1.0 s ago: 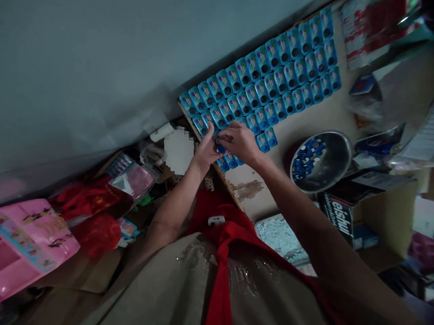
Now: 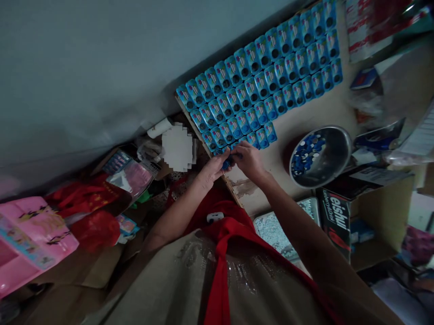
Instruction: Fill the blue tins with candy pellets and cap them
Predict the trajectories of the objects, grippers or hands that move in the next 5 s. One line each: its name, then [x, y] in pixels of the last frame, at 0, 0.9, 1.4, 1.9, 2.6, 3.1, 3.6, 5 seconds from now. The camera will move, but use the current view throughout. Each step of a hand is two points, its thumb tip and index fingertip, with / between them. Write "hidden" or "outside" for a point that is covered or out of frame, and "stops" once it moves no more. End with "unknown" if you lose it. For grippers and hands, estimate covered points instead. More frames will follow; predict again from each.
handful of small blue round caps: [227, 163] [208, 146] [214, 149] [209, 138] [203, 137] [208, 148] hidden [190, 142]
left hand: [235, 144]/[231, 156] [210, 121]/[220, 122] [211, 123]/[222, 130] [200, 122]/[210, 121] [198, 131]/[206, 119] [211, 141]/[210, 136] unknown
right hand: [234, 155]/[228, 155] [212, 144]/[204, 145] [216, 148]/[213, 152] [220, 139]/[213, 142] [224, 139]/[226, 135] [213, 141]/[211, 141] [217, 145]/[217, 141] [204, 128]/[200, 121]

